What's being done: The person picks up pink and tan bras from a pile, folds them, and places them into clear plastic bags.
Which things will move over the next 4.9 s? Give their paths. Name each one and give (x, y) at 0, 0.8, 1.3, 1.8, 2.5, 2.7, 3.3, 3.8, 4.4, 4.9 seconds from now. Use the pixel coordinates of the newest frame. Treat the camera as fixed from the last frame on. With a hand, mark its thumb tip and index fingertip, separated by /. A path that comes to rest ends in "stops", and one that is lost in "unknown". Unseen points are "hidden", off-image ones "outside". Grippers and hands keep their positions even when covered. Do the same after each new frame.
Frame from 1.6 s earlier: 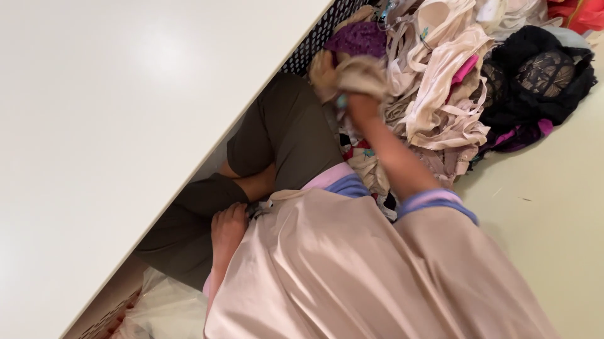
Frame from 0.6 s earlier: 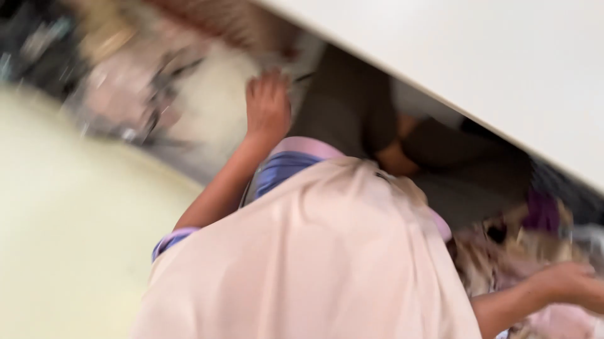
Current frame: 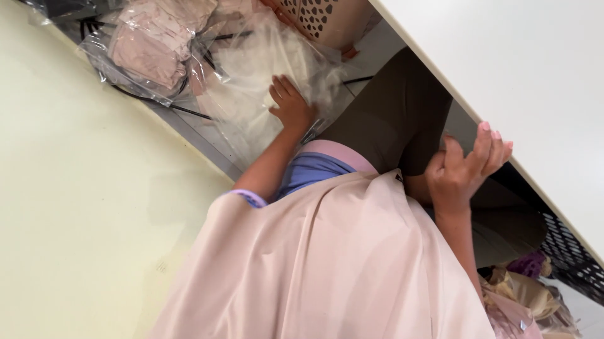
clear plastic zip bag: (264, 80) (267, 92) (271, 98) (302, 83) (396, 136) (471, 152) outside outside outside outside
left hand: (314, 104)/(282, 78) (304, 122)/(303, 84) (298, 100)/(300, 89) (301, 105)/(301, 73) (379, 127)/(396, 97) (434, 170)/(462, 117) (503, 170)/(523, 156) (549, 88)/(564, 84) outside (507, 132)/(509, 127)
right hand: (454, 142)/(450, 140) (475, 143)/(468, 132) (472, 139)/(468, 132) (473, 137)/(470, 132) (402, 152)/(469, 126) (471, 140)/(488, 141) (586, 160)/outside outside (589, 145)/(579, 156) (537, 137)/(538, 134)

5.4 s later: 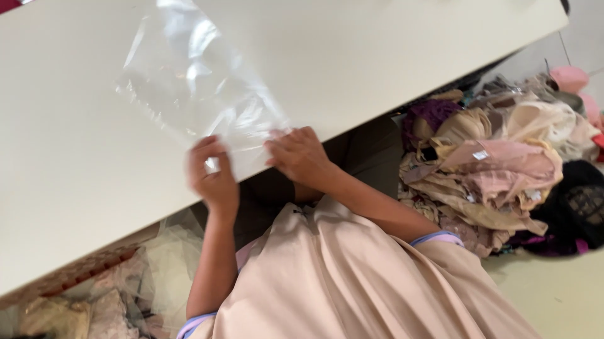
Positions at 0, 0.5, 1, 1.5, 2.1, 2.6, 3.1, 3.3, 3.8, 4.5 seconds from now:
pink lace bra: (500, 171) (500, 171) (522, 169) (537, 122) (313, 99) (320, 115) (368, 71) (367, 57) (333, 80) (341, 46)
clear plastic zip bag: (198, 85) (262, 89) (212, 113) (221, 111) (163, 136) stops
left hand: (221, 145)/(223, 147) (238, 152)/(236, 153) (190, 158)/(184, 154) (206, 169)/(198, 138) (305, 116)/(292, 96) (308, 130)/(302, 125) (273, 121)/(260, 95) (304, 103)/(298, 76) (255, 89)/(277, 82) (262, 116)/(267, 101)
right hand: (268, 153)/(264, 141) (434, 141)/(426, 136) (578, 169)/(585, 165) outside/(603, 84) (348, 97)/(343, 83) (334, 164)/(333, 132) (439, 22)/outside outside (394, 63)/(400, 51) (431, 63)/(434, 52)

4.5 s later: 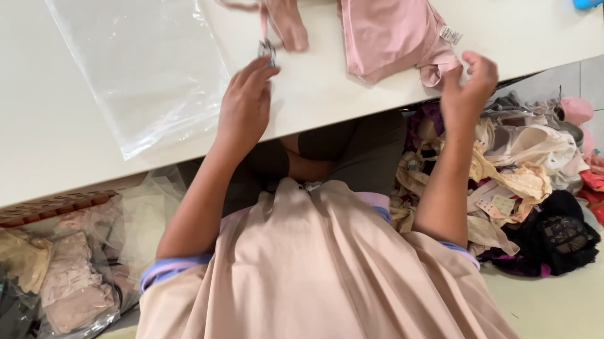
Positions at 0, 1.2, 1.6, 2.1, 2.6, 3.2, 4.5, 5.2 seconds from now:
pink lace bra: (368, 28) (346, 44) (339, 48) (327, 58) (324, 65) (321, 74) (320, 77) (313, 87)
left hand: (267, 88)/(276, 72) (285, 75)/(304, 85) (302, 88)/(299, 71) (335, 125)/(328, 95) (330, 134)/(323, 110) (311, 89)/(314, 86) (326, 141)/(333, 124) (307, 132)/(321, 125)
right hand: (454, 69)/(461, 58) (368, 82)/(374, 68) (365, 77)/(373, 46) (349, 83)/(341, 75) (346, 95)/(346, 87) (343, 124)/(336, 116) (342, 101)/(334, 105) (353, 71)/(348, 75)

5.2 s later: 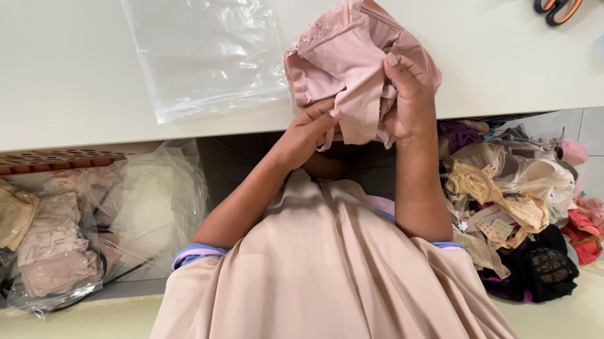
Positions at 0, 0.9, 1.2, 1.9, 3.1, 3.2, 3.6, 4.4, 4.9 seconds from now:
pink lace bra: (359, 66) (371, 72) (370, 71) (359, 70) (344, 77) (342, 77) (334, 79) (376, 73) (375, 69)
left hand: (336, 114)/(350, 110) (321, 69)/(345, 84) (312, 66)/(331, 83) (341, 72)/(349, 77) (247, 84)/(282, 69) (243, 85)/(278, 60) (218, 66)/(252, 47) (351, 75)/(359, 36) (389, 20)/(384, 19)
right hand: (394, 61)/(387, 64) (328, 159)/(314, 154) (370, 138)/(361, 128) (367, 62)/(371, 71) (357, 85)/(375, 56) (357, 84)/(377, 54) (418, 55)/(435, 42) (585, 27)/(596, 20) (575, 31)/(582, 25)

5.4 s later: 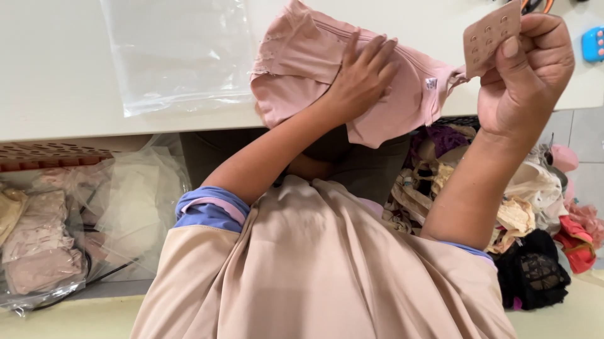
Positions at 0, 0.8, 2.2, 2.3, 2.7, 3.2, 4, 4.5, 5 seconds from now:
pink lace bra: (354, 77) (349, 77) (347, 73) (345, 74) (347, 63) (356, 65) (361, 29) (349, 22) (337, 14)
left hand: (390, 83)/(394, 62) (345, 146)/(348, 124) (320, 113)/(318, 130) (315, 77)/(316, 88) (307, 56)/(316, 60) (310, 60)/(317, 56) (310, 92)/(314, 80) (340, 57)/(320, 39) (324, 49)/(285, 25)
right hand: (512, 46)/(525, 26) (294, 41)/(298, 37) (351, 109)/(355, 114) (356, 79)/(361, 84) (352, 42)/(354, 51) (311, 125)/(325, 63) (375, 23)/(368, 18) (370, 5)/(357, 9) outside

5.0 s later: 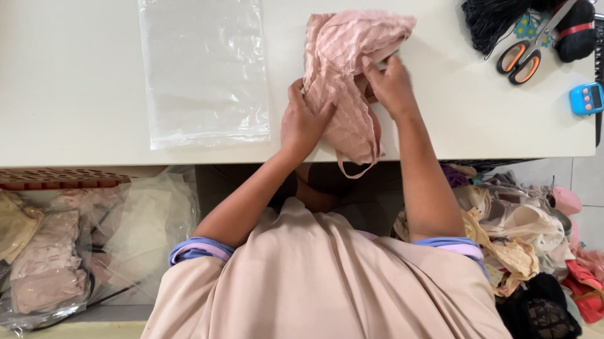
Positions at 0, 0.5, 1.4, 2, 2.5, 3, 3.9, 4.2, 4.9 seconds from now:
pink lace bra: (347, 75) (346, 89) (358, 93) (358, 88) (354, 85) (358, 85) (340, 78) stops
clear plastic zip bag: (205, 71) (205, 71) (205, 71) (205, 71) (205, 71) (205, 71) (205, 71) (211, 82) (176, 86)
left hand: (335, 104)/(302, 83) (316, 109)/(302, 85) (327, 116)/(317, 99) (338, 118)/(326, 103) (340, 119)/(327, 105) (343, 121)/(332, 107) (299, 148)/(294, 141) (213, 138)/(203, 122) (207, 118)/(204, 115)
right hand: (364, 61)/(375, 60) (392, 139)/(395, 127) (412, 123)/(404, 117) (387, 108)/(396, 101) (399, 109)/(402, 107) (424, 111)/(422, 88) (331, 53)/(338, 30) (244, 139)/(253, 101) (236, 123)/(236, 97)

